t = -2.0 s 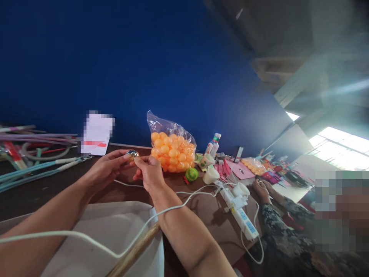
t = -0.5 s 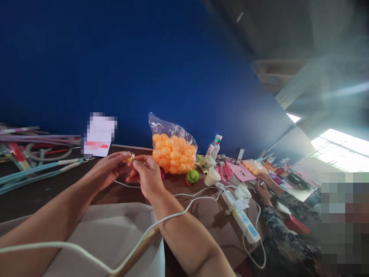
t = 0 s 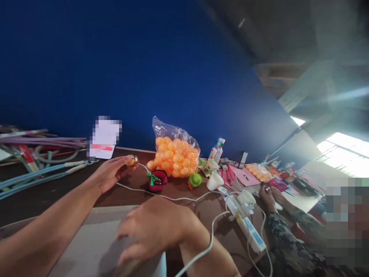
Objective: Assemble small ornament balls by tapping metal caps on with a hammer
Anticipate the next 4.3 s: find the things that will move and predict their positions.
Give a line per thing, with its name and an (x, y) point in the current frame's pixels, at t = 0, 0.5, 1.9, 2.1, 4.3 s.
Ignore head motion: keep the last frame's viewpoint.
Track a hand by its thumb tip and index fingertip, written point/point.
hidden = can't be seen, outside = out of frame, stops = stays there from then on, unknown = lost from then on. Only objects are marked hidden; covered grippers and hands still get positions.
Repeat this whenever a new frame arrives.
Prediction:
wooden-handled hammer: (131, 265) (174, 222) (144, 163) stops
left hand: (132, 157)/(134, 158) (126, 154)/(129, 155) stops
right hand: (113, 258)/(125, 244) outside/(135, 275) (149, 174)/(149, 175) stops

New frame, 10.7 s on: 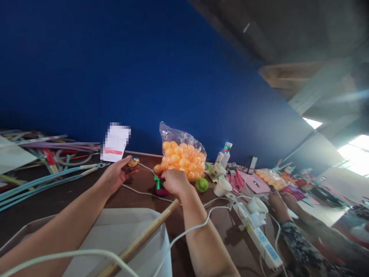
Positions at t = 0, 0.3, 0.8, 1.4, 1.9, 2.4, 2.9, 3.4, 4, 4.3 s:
small orange ball with metal cap: (134, 162) (134, 163) (134, 163) (135, 161) (138, 162) (140, 163) (141, 164) stops
left hand: (131, 158)/(134, 159) (131, 158)/(133, 159) (132, 159)/(134, 160) (131, 158)/(134, 157) (134, 160)/(137, 157) (135, 160)/(139, 158) (137, 161)/(141, 160) (138, 162)/(144, 161) stops
right hand: (165, 183)/(161, 183) (164, 186)/(161, 186) (167, 175)/(166, 180) (155, 170)/(153, 170) (145, 169)/(145, 167) (141, 170)/(147, 168) (144, 169)/(149, 167) stops

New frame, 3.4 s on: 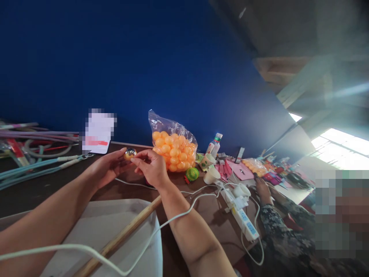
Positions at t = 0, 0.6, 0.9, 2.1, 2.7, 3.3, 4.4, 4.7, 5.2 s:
left hand: (125, 153)/(132, 152) (127, 153)/(134, 153) (127, 152)/(134, 153) (132, 152)/(136, 155) stops
right hand: (130, 158)/(135, 158) (131, 159)/(135, 157) (132, 158)/(135, 158) (137, 159)/(141, 158) stops

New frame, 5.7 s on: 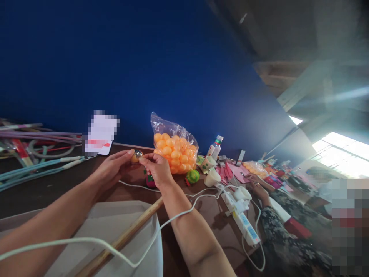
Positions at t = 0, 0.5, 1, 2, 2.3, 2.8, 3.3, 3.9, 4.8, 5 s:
small orange ball with metal cap: (137, 156) (137, 157) (137, 156) (127, 152) (126, 152) (126, 153) (128, 152) (131, 154) stops
left hand: (135, 151)/(138, 153) (137, 152)/(138, 154) (137, 153)/(138, 155) (122, 150)/(128, 151) (121, 150)/(128, 149) (121, 151)/(128, 150) (122, 151)/(130, 151) (127, 151)/(130, 152) stops
right hand: (139, 158)/(143, 159) (138, 158)/(142, 158) (137, 158)/(144, 159) (130, 168)/(130, 169) (129, 170)/(125, 165) (131, 172)/(130, 151) (131, 174)/(130, 151) (134, 176)/(133, 153) (119, 182)/(123, 156) unknown

